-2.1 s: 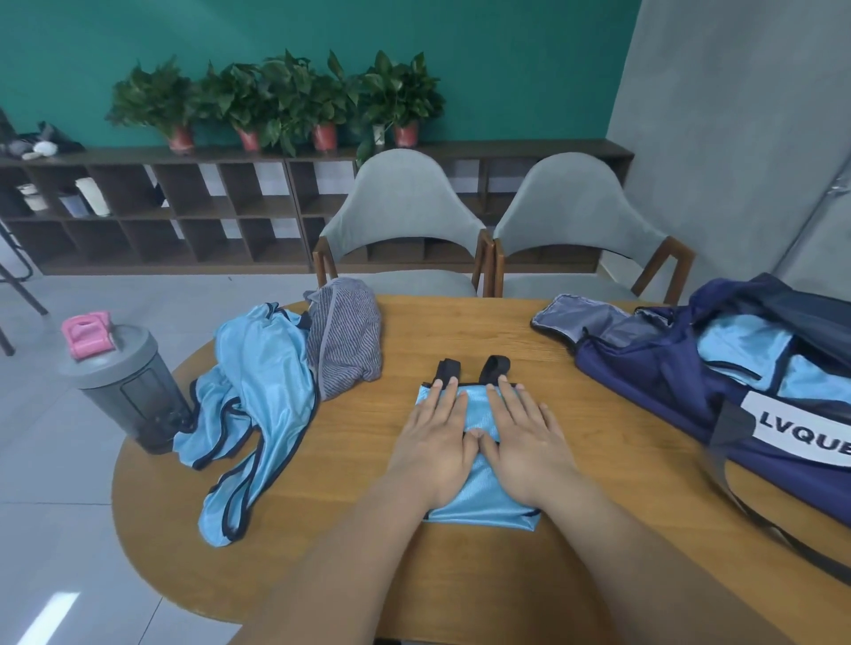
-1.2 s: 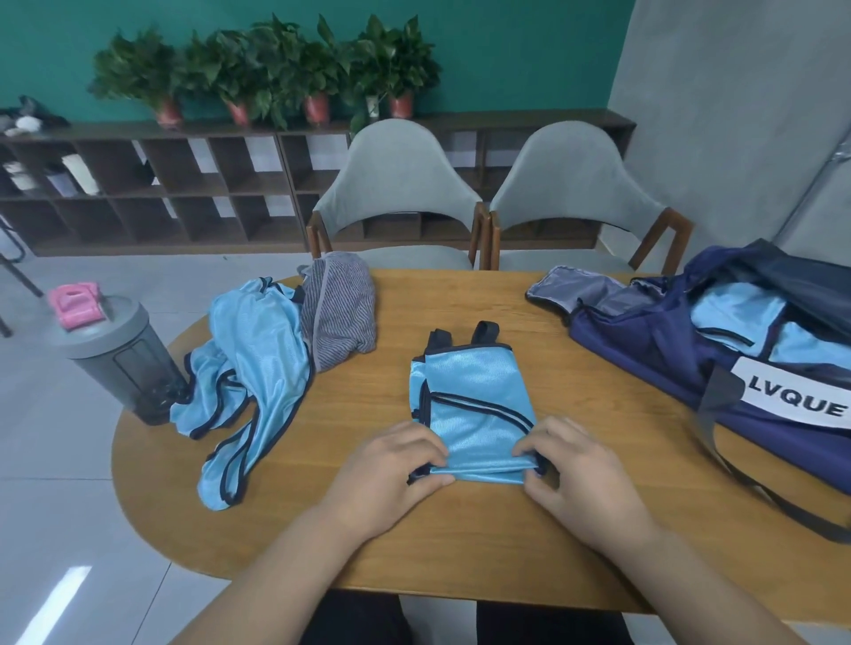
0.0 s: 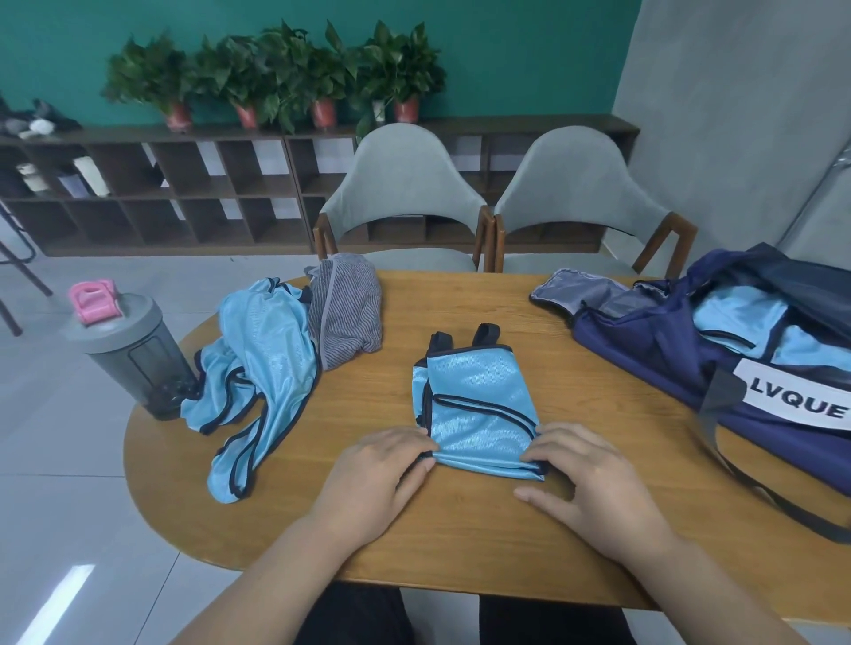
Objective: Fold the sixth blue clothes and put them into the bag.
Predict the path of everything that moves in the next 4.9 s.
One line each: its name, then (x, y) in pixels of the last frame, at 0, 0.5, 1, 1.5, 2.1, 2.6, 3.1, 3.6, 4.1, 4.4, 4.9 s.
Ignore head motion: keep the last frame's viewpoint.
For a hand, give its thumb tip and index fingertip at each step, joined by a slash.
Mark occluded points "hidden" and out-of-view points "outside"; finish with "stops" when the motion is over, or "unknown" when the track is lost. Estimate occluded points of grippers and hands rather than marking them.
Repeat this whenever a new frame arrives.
light blue vest with black trim: (476, 410) (479, 399) (468, 405) (486, 410) (473, 409) (466, 399) (453, 393) (461, 384) (533, 396) (642, 418) (749, 409)
left hand: (432, 458)/(437, 444) (424, 362)/(432, 362) (435, 368)/(429, 381) (477, 405)/(481, 383) (481, 414)/(463, 367) (472, 408)/(453, 360) (445, 400)/(442, 359) (462, 419)/(462, 374) (503, 378)/(496, 383) (602, 392)/(601, 383) (720, 336)/(713, 350)
right hand: (520, 487)/(526, 462) (516, 364)/(508, 356) (509, 370)/(505, 379) (500, 375)/(500, 379) (492, 400)/(502, 365) (487, 393)/(505, 358) (486, 414)/(484, 400) (496, 414)/(483, 378) (537, 369)/(549, 362) (645, 385)/(645, 358) (767, 372)/(752, 355)

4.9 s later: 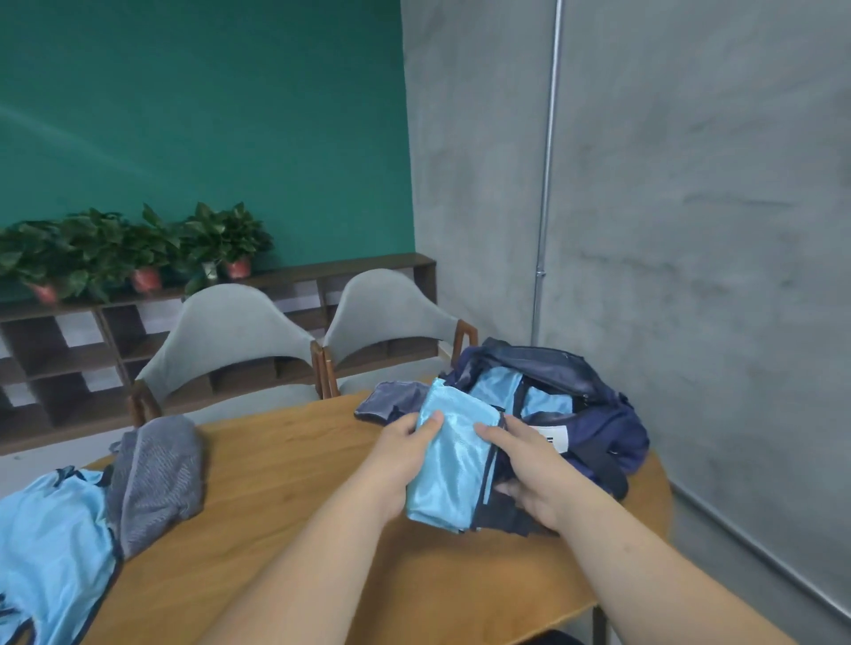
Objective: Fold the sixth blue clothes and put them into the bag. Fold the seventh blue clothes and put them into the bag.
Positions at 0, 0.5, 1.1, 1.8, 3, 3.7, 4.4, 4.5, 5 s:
light blue vest with black trim: (455, 459) (510, 385) (521, 390) (540, 404) (547, 397) stops
left hand: (442, 412)/(448, 422) (497, 383)/(479, 367) (523, 406)/(517, 404) (537, 427)/(523, 442) (381, 438)/(378, 422) (105, 600)/(92, 567) (38, 635)/(47, 595) outside outside
right hand: (474, 429)/(472, 419) (531, 368)/(535, 346) (560, 382)/(548, 369) (526, 415)/(543, 394) (400, 414)/(409, 383) (166, 575)/(163, 526) (156, 558)/(146, 559) (175, 538)/(165, 539) (133, 579)/(105, 576)

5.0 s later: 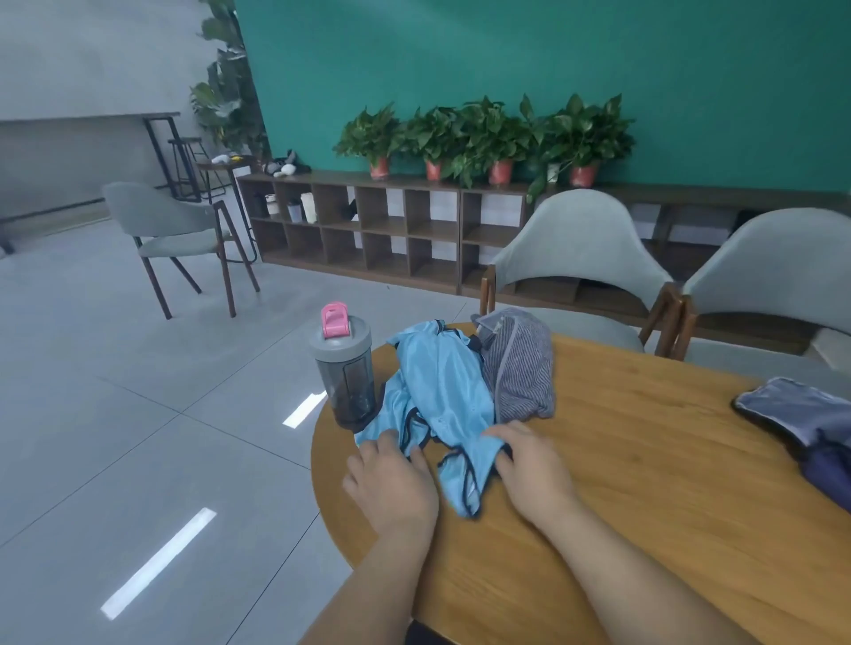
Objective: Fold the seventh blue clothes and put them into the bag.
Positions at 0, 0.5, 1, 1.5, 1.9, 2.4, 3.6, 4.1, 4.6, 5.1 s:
light blue vest with black trim: (445, 396) (455, 304) (520, 287) (638, 329) (791, 455) (675, 446) (688, 434) (685, 445) stops
left hand: (415, 448)/(396, 436) (455, 364)/(416, 325) (416, 271)/(422, 259) (627, 111)/(631, 82) (756, 214)/(784, 190) (679, 461)/(655, 399) (594, 461)/(604, 456) (628, 488)/(623, 449) (606, 466)/(615, 448) (617, 472)/(614, 460)
right hand: (493, 449)/(476, 434) (514, 240)/(489, 223) (736, 155)/(729, 136) outside outside (705, 451)/(711, 424) (762, 497)/(761, 499) (746, 496)/(765, 542) (692, 504)/(714, 481) (706, 505)/(708, 488)

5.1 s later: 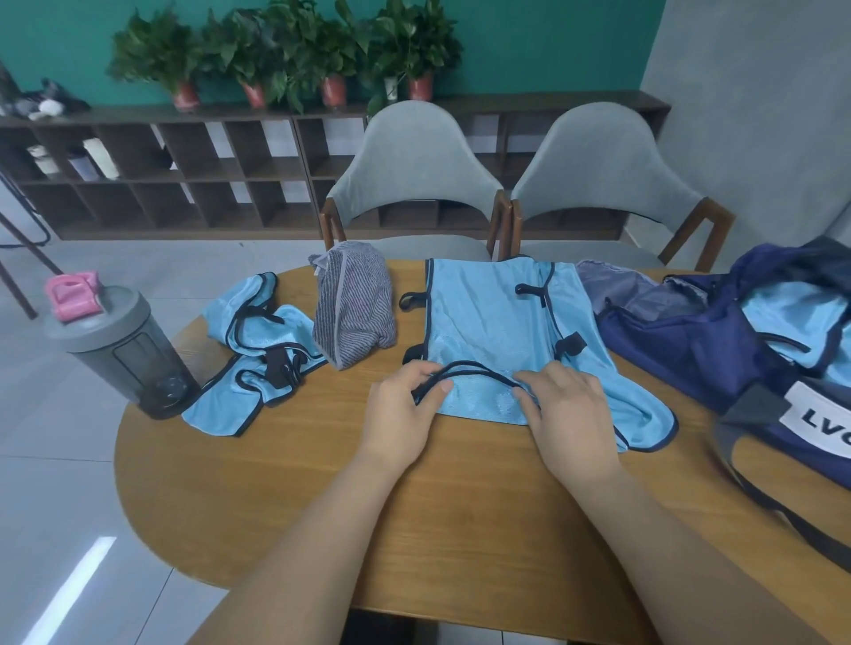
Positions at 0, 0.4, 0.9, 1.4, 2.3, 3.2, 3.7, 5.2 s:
light blue vest with black trim: (501, 340) (499, 337) (498, 335) (498, 335) (497, 333) (496, 338) (497, 340) (544, 169)
left hand: (446, 383)/(443, 373) (418, 363)/(418, 360) (386, 353)/(386, 353) (376, 357)/(374, 353) (363, 354)/(361, 350) (362, 357)/(360, 352) (367, 357)/(364, 353) outside
right hand: (523, 389)/(523, 374) (541, 395)/(538, 375) (602, 388)/(600, 374) (628, 377)/(623, 364) (639, 377)/(634, 355) (620, 402)/(613, 401) (612, 399)/(609, 379) outside

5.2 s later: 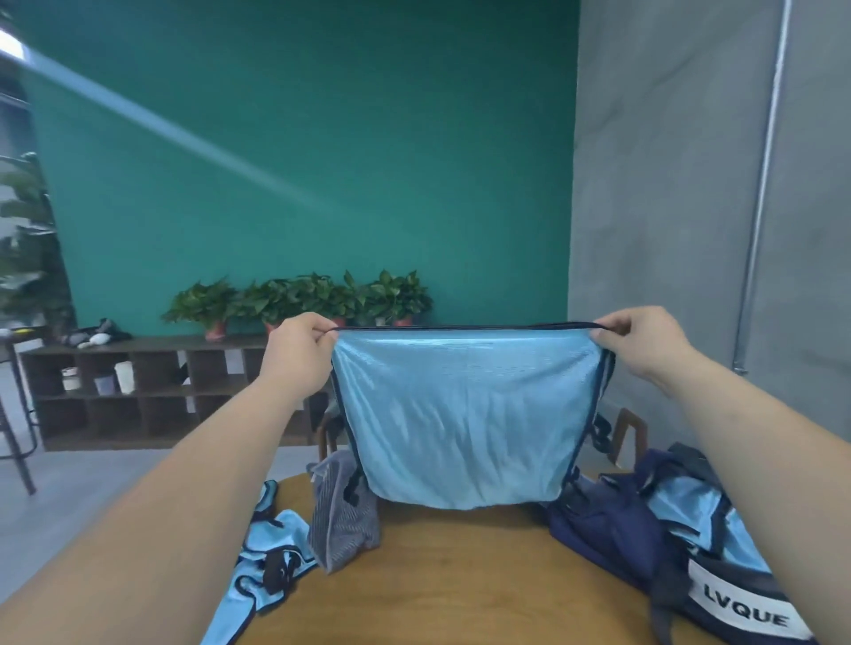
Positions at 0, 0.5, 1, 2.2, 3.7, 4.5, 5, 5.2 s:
light blue vest with black trim: (468, 412) (463, 442) (469, 388) (448, 510) (451, 559) (471, 600) outside (468, 626)
left hand: (331, 329)/(332, 329) (293, 256)/(298, 257) (254, 194)/(262, 193) (340, 552)/(342, 541) (326, 623)/(315, 635) (365, 577)/(352, 608) outside (342, 567)/(321, 604)
right hand: (593, 333)/(590, 336) (632, 254)/(624, 244) (693, 166)/(701, 159) (559, 541)/(565, 540) (592, 609)/(583, 597) (584, 576)/(579, 567) outside/(609, 644) (589, 574)/(585, 573)

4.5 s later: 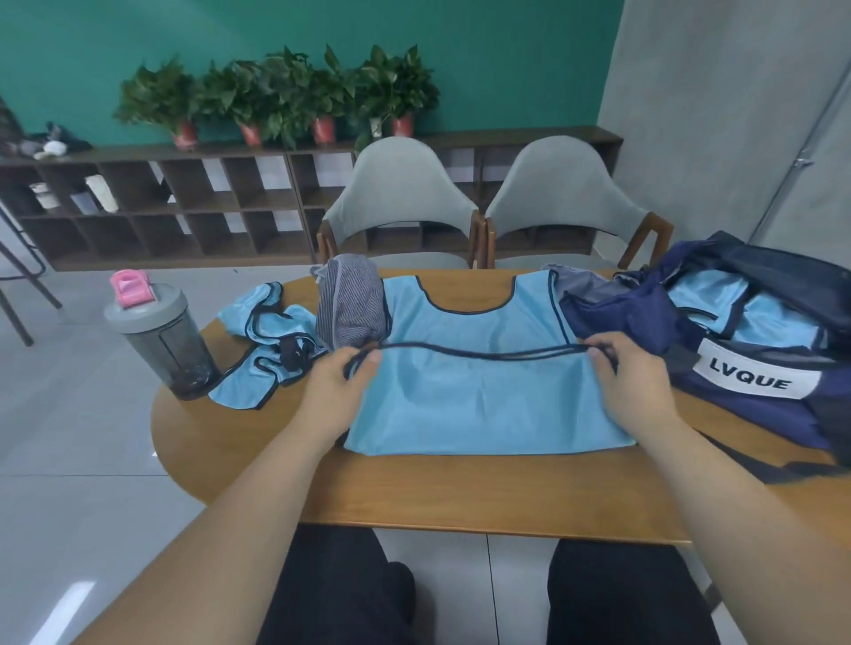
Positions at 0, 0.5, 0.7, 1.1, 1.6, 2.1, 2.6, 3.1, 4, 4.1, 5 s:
light blue vest with black trim: (481, 372) (484, 418) (479, 391) (476, 401) (479, 432) (474, 440) (474, 444) (479, 440) (484, 442) (474, 443) (466, 458)
left hand: (377, 354)/(367, 379) (362, 415)/(345, 435) (354, 345)/(336, 375) (369, 376)/(366, 380) (379, 384)/(377, 392) (401, 391)/(391, 385) (374, 347)/(362, 340) (371, 329)/(367, 328) (403, 349)/(393, 329) (400, 342)/(393, 326) (408, 360)/(392, 333)
right hand: (595, 354)/(590, 347) (611, 407)/(609, 404) (603, 350)/(598, 349) (587, 372)/(583, 360) (596, 385)/(584, 373) (501, 385)/(505, 357) (414, 374)/(408, 348) (415, 374)/(410, 361) (426, 366)/(409, 353) (454, 349)/(435, 335) (508, 343)/(518, 326)

